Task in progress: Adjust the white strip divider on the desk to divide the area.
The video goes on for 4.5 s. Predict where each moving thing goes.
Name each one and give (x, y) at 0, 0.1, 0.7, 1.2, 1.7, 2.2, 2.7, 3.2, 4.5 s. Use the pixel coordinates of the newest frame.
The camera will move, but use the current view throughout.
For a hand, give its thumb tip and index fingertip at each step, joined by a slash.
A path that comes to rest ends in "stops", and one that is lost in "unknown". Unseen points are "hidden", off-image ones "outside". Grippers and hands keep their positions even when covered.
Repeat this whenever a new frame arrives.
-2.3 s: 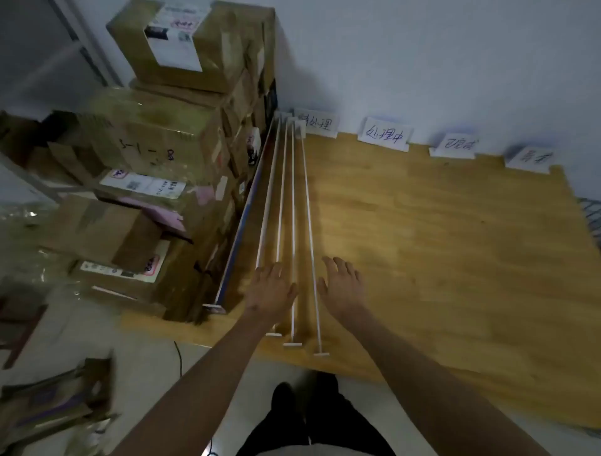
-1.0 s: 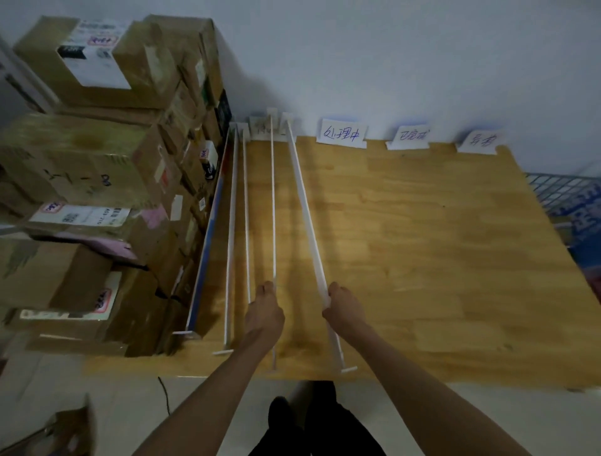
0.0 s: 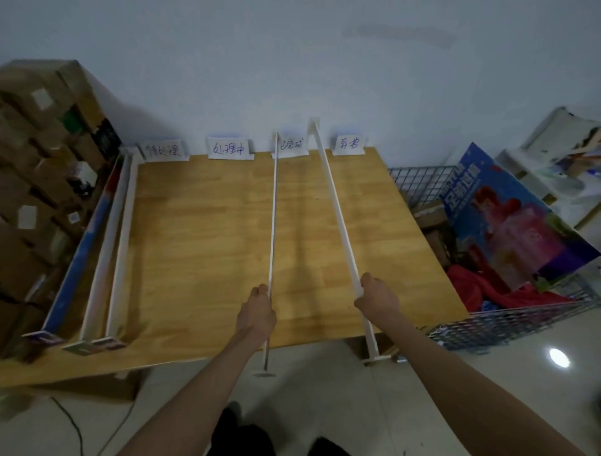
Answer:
white strip divider: (342, 226) (358, 224) (409, 209) (408, 212) (405, 210) (406, 213) (405, 216) (405, 208) (405, 208)
white strip divider: (272, 240) (287, 237) (330, 214) (335, 215) (342, 212) (341, 215) (342, 216) (340, 211) (340, 211)
left hand: (265, 308)/(266, 291) (281, 306)/(282, 290) (330, 261)/(328, 251) (342, 258)/(339, 248) (358, 260)/(350, 247) (358, 259)/(350, 247) (361, 260)/(352, 248) (359, 220)/(346, 218) (129, 276)/(114, 272)
right hand: (358, 298)/(364, 286) (376, 297)/(381, 285) (423, 257)/(426, 249) (426, 249)/(428, 241) (431, 255)/(433, 246) (433, 258)/(435, 249) (434, 258)/(435, 249) (424, 217)/(422, 207) (203, 245)/(204, 229)

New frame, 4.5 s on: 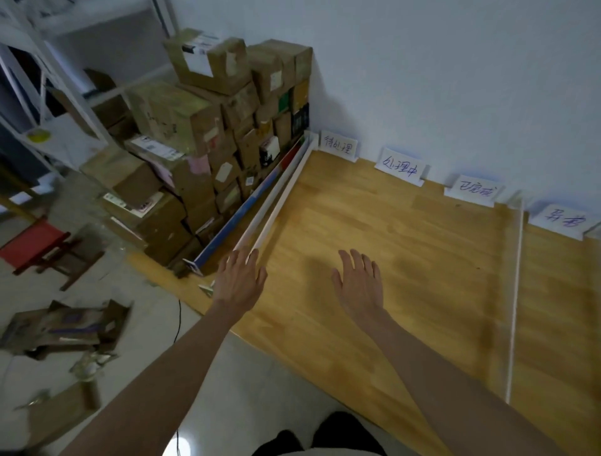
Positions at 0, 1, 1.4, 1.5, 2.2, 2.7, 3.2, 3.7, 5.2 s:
white divider with colorful side: (280, 207) (276, 205) (277, 209) (277, 212) (317, 248) (379, 277) (395, 266) (401, 257) (378, 245)
white divider with green foot: (267, 207) (262, 201) (258, 202) (257, 200) (266, 222) (297, 232) (313, 226) (324, 220) (312, 214)
left hand: (265, 265)/(256, 252) (234, 248)/(236, 239) (228, 246)/(233, 237) (225, 247)/(230, 238) (227, 274)/(234, 263) (262, 280)/(267, 270) (282, 272)/(286, 264) (294, 267)/(298, 256) (223, 246)/(226, 233)
right hand: (336, 270)/(344, 252) (250, 238)/(263, 238) (258, 243)/(268, 241) (259, 244)/(270, 241) (299, 294)/(310, 288) (359, 322)/(371, 319) (378, 309)/(388, 306) (384, 302)/(395, 300) (312, 269)/(324, 265)

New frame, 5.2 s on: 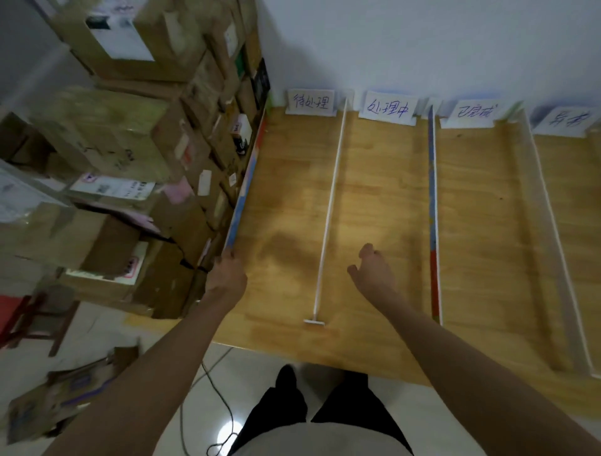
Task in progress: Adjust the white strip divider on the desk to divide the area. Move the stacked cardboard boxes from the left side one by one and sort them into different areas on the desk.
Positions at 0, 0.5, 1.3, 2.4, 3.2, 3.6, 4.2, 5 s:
white divider with green foot: (331, 202) (322, 204) (328, 203) (325, 232) stops
taped cardboard box marked 5-1-8: (117, 134) (117, 134) (117, 134) (117, 134) (117, 134) (158, 132) (145, 132) (249, 205)
left hand: (239, 272)/(235, 255) (228, 289)/(218, 254) (220, 277)/(215, 256) (213, 294)/(205, 270) outside (21, 86)/(39, 110) (8, 119)/(14, 125) (139, 200)/(154, 166)
right hand: (353, 266)/(363, 256) (310, 298)/(321, 284) (321, 298)/(327, 283) (305, 279)/(314, 254) (143, 154)/(184, 151) (124, 103)/(170, 139) (102, 135)/(133, 156) (251, 247)/(262, 239)

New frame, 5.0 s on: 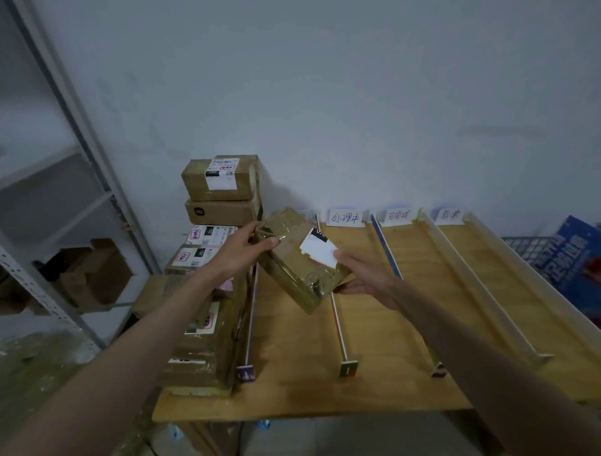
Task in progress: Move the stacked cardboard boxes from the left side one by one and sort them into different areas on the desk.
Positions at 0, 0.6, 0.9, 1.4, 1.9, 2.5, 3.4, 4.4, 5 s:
taped cardboard box marked 5-1-8: (300, 259) (319, 269) (335, 281) (398, 294) (482, 292) (468, 262) (405, 233) (398, 229) (398, 229)
left hand: (277, 237)/(274, 226) (302, 251)/(290, 240) (317, 256)/(312, 243) (371, 262)/(358, 243) (438, 273)/(423, 264) (424, 249)/(409, 246) (397, 237)/(386, 235) (375, 229)/(360, 228) (311, 282)/(291, 283)
right hand: (334, 253)/(329, 260) (343, 291)/(352, 267) (372, 286)/(368, 280) (429, 304)/(428, 309) (503, 302)/(502, 310) (481, 267)/(482, 274) (416, 237)/(419, 242) (410, 220)/(407, 214) (354, 253)/(351, 246)

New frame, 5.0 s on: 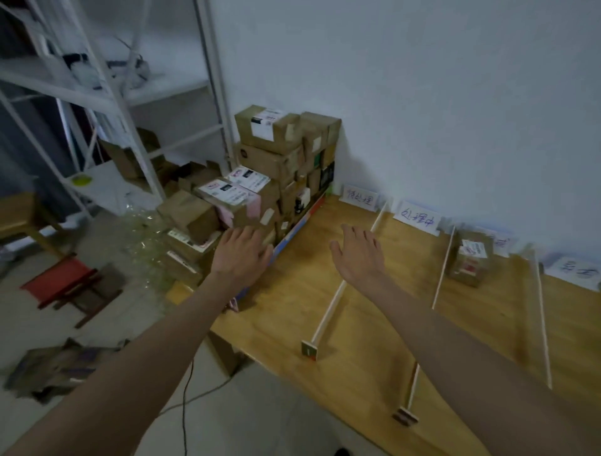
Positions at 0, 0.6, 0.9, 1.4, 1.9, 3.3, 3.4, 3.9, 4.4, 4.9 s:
small cardboard box with wraparound label: (268, 129) (268, 129) (269, 130) (269, 116) (291, 129) (404, 248) (403, 245) (394, 232) (388, 225) (387, 222)
left hand: (270, 244)/(260, 237) (230, 136)/(221, 132) (241, 108)/(231, 112) (251, 97)/(241, 102) (272, 97)/(271, 96) (363, 222)/(356, 217) (363, 220)/(356, 216) (364, 215)/(360, 210) (356, 222)/(351, 218) (353, 220)/(348, 217)
right hand: (334, 238)/(344, 232) (294, 135)/(308, 143) (289, 110)/(294, 131) (283, 102)/(287, 111) (296, 127)/(306, 143) (410, 248)/(412, 255) (408, 245)/(409, 252) (396, 234)/(394, 242) (389, 230)/(391, 238) (397, 225)/(399, 234)

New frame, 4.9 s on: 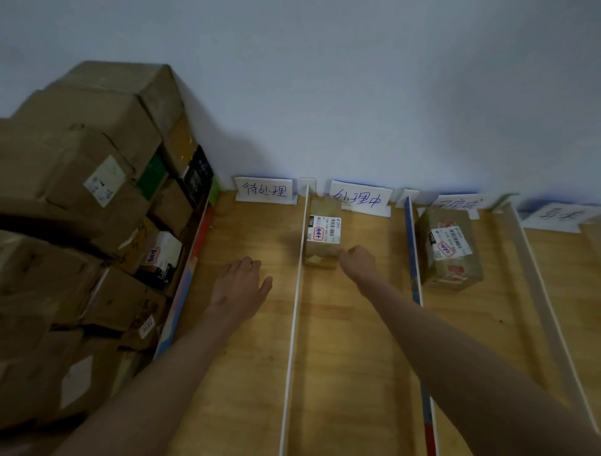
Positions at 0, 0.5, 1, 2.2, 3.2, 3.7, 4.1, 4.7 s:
cardboard box with black logo: (38, 277) (38, 277) (38, 277) (1, 259) outside outside outside outside
left hand: (270, 274)/(259, 262) (267, 307)/(253, 289) (213, 415)/(201, 372) outside outside outside unknown
right hand: (341, 249)/(348, 256) (366, 297)/(378, 270) (350, 413)/(370, 366) outside/(44, 334) outside unknown

